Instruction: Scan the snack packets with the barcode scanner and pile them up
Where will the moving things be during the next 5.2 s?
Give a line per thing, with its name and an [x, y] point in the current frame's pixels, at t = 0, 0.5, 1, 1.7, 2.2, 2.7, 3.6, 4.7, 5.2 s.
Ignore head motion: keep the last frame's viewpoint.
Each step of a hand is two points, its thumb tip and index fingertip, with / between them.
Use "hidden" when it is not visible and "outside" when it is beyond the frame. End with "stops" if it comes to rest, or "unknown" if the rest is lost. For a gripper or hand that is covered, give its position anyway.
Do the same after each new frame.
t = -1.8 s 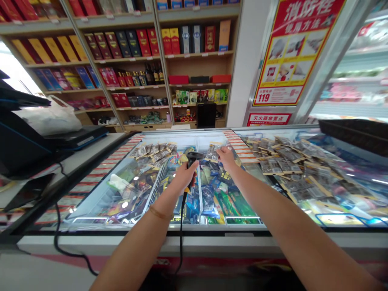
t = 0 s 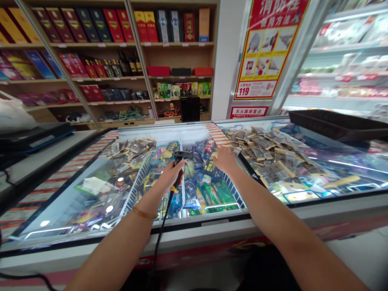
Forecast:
black corded barcode scanner: [180, 159] [180, 160] [183, 162] [183, 156] [187, 159] [171, 157] [111, 159] [172, 154] [169, 154]
clear and tan snack packet: hidden [221, 151] [210, 148] [197, 141] [198, 142] [198, 144] hidden hidden hidden
left hand: [188, 158]/[182, 166] [189, 160]/[182, 168] [190, 163]/[183, 170] [189, 162]/[184, 168] [192, 165]/[187, 170] [179, 156]/[175, 165] [118, 155]/[121, 165] [178, 153]/[176, 161] [176, 154]/[174, 161]
right hand: [214, 156]/[214, 150] [215, 155]/[231, 146] [211, 153]/[213, 143] [196, 139]/[197, 139] [196, 140]/[196, 140] [195, 143]/[198, 143] [157, 144]/[158, 142] [201, 148]/[200, 150] [194, 149]/[206, 144]

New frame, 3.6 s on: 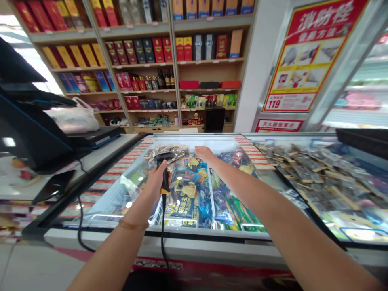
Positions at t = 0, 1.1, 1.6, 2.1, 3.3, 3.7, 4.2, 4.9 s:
black corded barcode scanner: [162, 161] [211, 163] [209, 162] [217, 167] [216, 167] [151, 164] [124, 171] [175, 161]
clear and tan snack packet: hidden hidden [232, 157] [232, 155] [200, 157] [187, 158] [155, 171] hidden
left hand: [169, 158]/[168, 167] [219, 163]/[213, 169] [217, 163]/[212, 170] [226, 169]/[217, 175] [224, 167]/[216, 174] [160, 163]/[157, 172] [134, 169]/[132, 180] [182, 160]/[180, 169]
right hand: [193, 151]/[194, 149] [235, 159]/[233, 161] [226, 159]/[238, 155] [232, 152]/[233, 150] unknown

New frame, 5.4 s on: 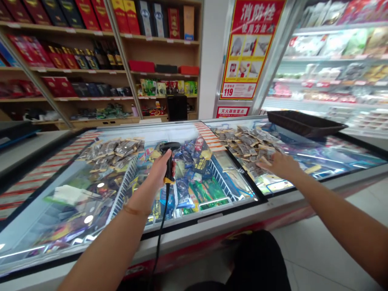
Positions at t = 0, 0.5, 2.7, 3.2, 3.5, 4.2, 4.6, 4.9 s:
black corded barcode scanner: [168, 150] [165, 155] [157, 154] [73, 163] [102, 159] [164, 151] [159, 154] [159, 155]
clear and tan snack packet: [265, 160] hidden [187, 143] [125, 144] hidden hidden hidden hidden
left hand: [173, 147]/[172, 157] [175, 155]/[170, 163] [165, 152]/[162, 162] [86, 160]/[87, 173] [110, 155]/[114, 165] [172, 151]/[169, 159] [167, 153]/[164, 162] [168, 154]/[164, 161]

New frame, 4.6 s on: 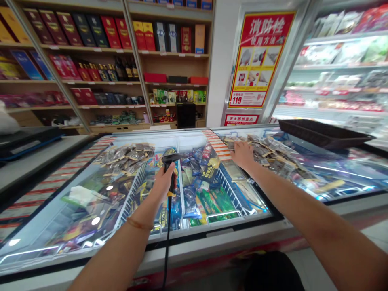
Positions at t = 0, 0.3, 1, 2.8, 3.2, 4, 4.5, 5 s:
black corded barcode scanner: [169, 162] [169, 163] [176, 162] [157, 160] [88, 174] [173, 155] [176, 163] [183, 165]
clear and tan snack packet: hidden hidden [198, 151] [194, 149] [140, 143] hidden hidden hidden
clear and tan snack packet: hidden hidden hidden hidden hidden hidden [221, 152] [205, 153]
left hand: [177, 161]/[173, 169] [177, 162]/[174, 169] [183, 164]/[178, 173] [165, 162]/[160, 170] [99, 173]/[98, 184] [181, 154]/[177, 163] [184, 163]/[179, 172] [190, 168]/[183, 175]
right hand: [232, 150]/[232, 145] [197, 159]/[197, 155] [190, 156]/[199, 154] [192, 147]/[194, 144] [136, 144]/[139, 141] [219, 150]/[220, 143] [220, 153]/[221, 153] [203, 159]/[208, 155]

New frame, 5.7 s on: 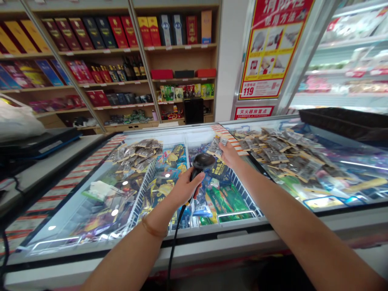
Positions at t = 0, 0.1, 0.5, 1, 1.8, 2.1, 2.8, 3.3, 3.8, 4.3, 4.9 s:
black corded barcode scanner: [201, 164] [205, 166] [206, 167] [199, 164] [76, 180] [98, 175] [177, 158] [178, 161] [186, 162] [193, 165] [201, 166]
clear and tan snack packet: [215, 146] [215, 146] [215, 147] [217, 147] [138, 141] hidden hidden hidden hidden hidden hidden
left hand: [206, 173]/[201, 177] [209, 176]/[203, 180] [210, 177]/[204, 181] [205, 173]/[199, 177] [86, 179]/[88, 192] [108, 173]/[109, 186] [185, 157]/[181, 166] [186, 162]/[181, 170] [192, 166]/[187, 174] [198, 171]/[193, 176] [207, 178]/[200, 181]
right hand: [216, 140]/[217, 139] [216, 140]/[215, 138] [216, 139]/[214, 137] [219, 142]/[219, 143] [139, 140]/[138, 138] [154, 146]/[153, 143] [232, 149]/[238, 145] [217, 152]/[221, 150] [217, 143]/[219, 143] [216, 142]/[217, 140] [213, 141]/[213, 139]

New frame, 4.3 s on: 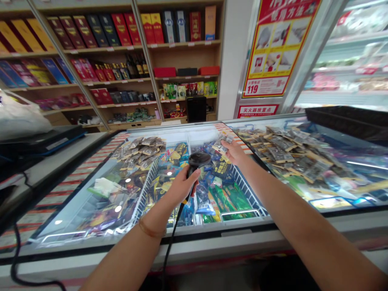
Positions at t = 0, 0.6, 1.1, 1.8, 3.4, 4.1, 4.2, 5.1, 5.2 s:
black corded barcode scanner: [197, 162] [205, 164] [193, 161] [97, 174] [188, 159] [194, 161] [195, 160] [189, 161] [187, 161]
clear and tan snack packet: [221, 146] [216, 144] [216, 147] [145, 147] hidden hidden hidden hidden hidden
left hand: [203, 169]/[197, 174] [212, 176]/[204, 179] [201, 168]/[195, 173] [104, 176]/[109, 190] [192, 163]/[189, 170] [198, 168]/[195, 174] [199, 169]/[196, 174] [196, 164]/[191, 173] [194, 163]/[189, 172]
right hand: [220, 140]/[221, 138] [217, 139]/[217, 137] [218, 143]/[220, 144] [144, 139]/[150, 135] unknown

